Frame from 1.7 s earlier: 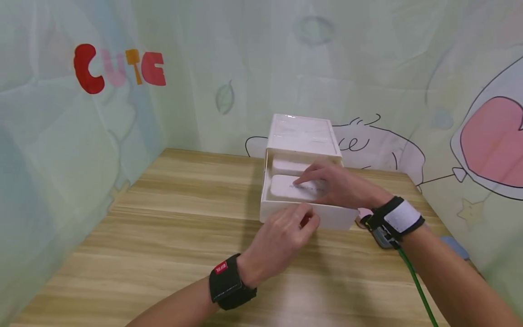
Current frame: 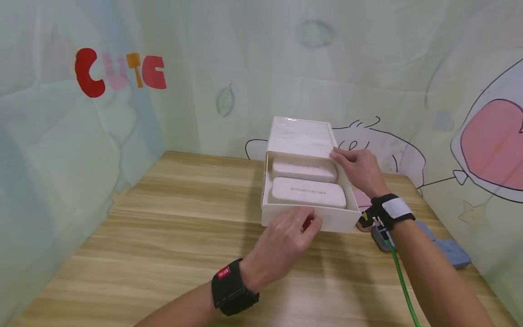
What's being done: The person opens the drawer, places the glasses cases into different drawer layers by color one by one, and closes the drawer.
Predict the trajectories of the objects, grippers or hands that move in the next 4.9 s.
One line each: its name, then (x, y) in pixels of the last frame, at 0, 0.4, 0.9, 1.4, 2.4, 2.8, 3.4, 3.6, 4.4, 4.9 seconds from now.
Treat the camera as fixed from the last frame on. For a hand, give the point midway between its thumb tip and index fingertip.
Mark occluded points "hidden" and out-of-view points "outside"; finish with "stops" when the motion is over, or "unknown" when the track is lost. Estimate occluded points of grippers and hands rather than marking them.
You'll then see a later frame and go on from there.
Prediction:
white glasses case: (308, 193) (308, 193) (308, 189) (307, 186) (305, 178) (305, 174) (304, 169) (304, 168) hidden hidden
white drawer with red knob: (310, 208) (310, 207) (309, 205) (307, 201) (306, 193) (305, 189) (305, 184) (305, 183) (303, 176) (302, 172)
left hand: (304, 223) (304, 222) (301, 219) (299, 215) (300, 205) (301, 200) (299, 192) (299, 190) (297, 181) (297, 177)

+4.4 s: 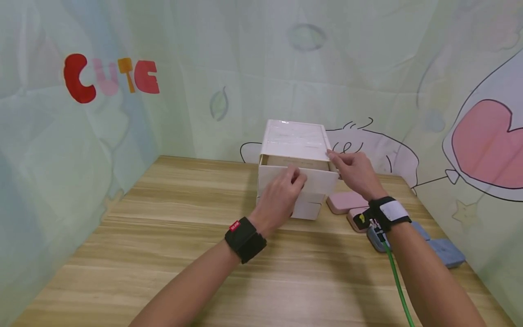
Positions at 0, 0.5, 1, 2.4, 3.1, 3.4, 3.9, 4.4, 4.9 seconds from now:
left hand: (292, 184) (291, 179) (290, 176) (283, 192) (283, 192) (284, 191) (285, 190) (285, 193) (285, 196)

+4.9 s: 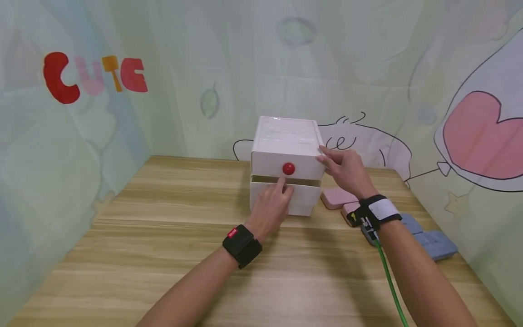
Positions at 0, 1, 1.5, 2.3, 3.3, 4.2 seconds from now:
white drawer with red knob: (288, 193) (286, 193) (286, 195) (285, 199) (285, 205) (284, 209)
blue glasses case: (436, 246) (436, 246) (436, 246) (415, 246) (412, 250) (404, 244)
left hand: (279, 193) (278, 199) (278, 204) (279, 212) (278, 222) (278, 228)
right hand: (308, 155) (332, 179) (363, 205) (407, 236) (406, 253) (397, 246)

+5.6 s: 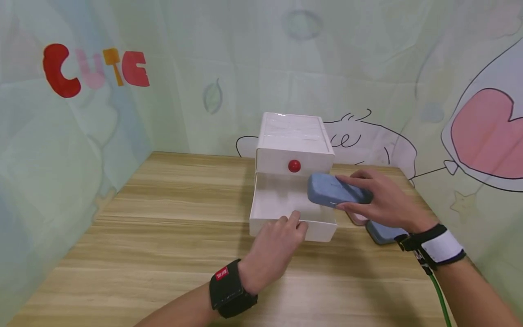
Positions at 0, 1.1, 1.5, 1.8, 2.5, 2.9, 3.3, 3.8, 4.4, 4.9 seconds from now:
blue glasses case: (339, 192) (291, 190) (290, 196) (289, 199) (290, 192) (290, 188) stops
right hand: (328, 193) (281, 192) (278, 198) (279, 200) (286, 197) (285, 192) (285, 190) (296, 187) (340, 193) (365, 210)

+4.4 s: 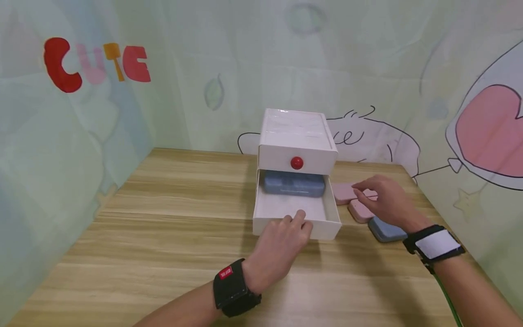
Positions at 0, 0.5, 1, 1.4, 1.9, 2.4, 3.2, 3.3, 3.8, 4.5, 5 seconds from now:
blue glasses case: (392, 229) (392, 229) (393, 228) (395, 228) (395, 232) (395, 225) (379, 203) (375, 202) (362, 195) (325, 193) (309, 193)
right hand: (343, 191) (368, 208) (381, 226) (382, 228) (383, 230) (382, 223) (366, 204) (363, 203) (348, 195) (314, 195) (299, 195)

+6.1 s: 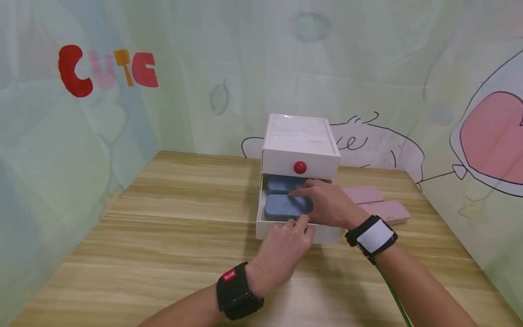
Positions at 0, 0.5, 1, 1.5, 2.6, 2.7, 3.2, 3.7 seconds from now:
white drawer with red knob: (298, 217) (299, 219) (299, 219) (302, 219) (300, 207) (299, 206) (298, 202) (297, 197)
blue glasses case: (291, 185) (291, 185) (291, 185) (291, 185) (303, 185) (304, 184) hidden hidden
blue glasses case: (293, 207) (294, 210) (301, 211) (301, 211) (300, 197) (300, 196) (300, 191) (299, 187)
left hand: (292, 236) (292, 236) (294, 235) (297, 234) (294, 218) (293, 216) (292, 209) (291, 204)
right hand: (285, 207) (285, 210) (316, 160) (319, 153) stops

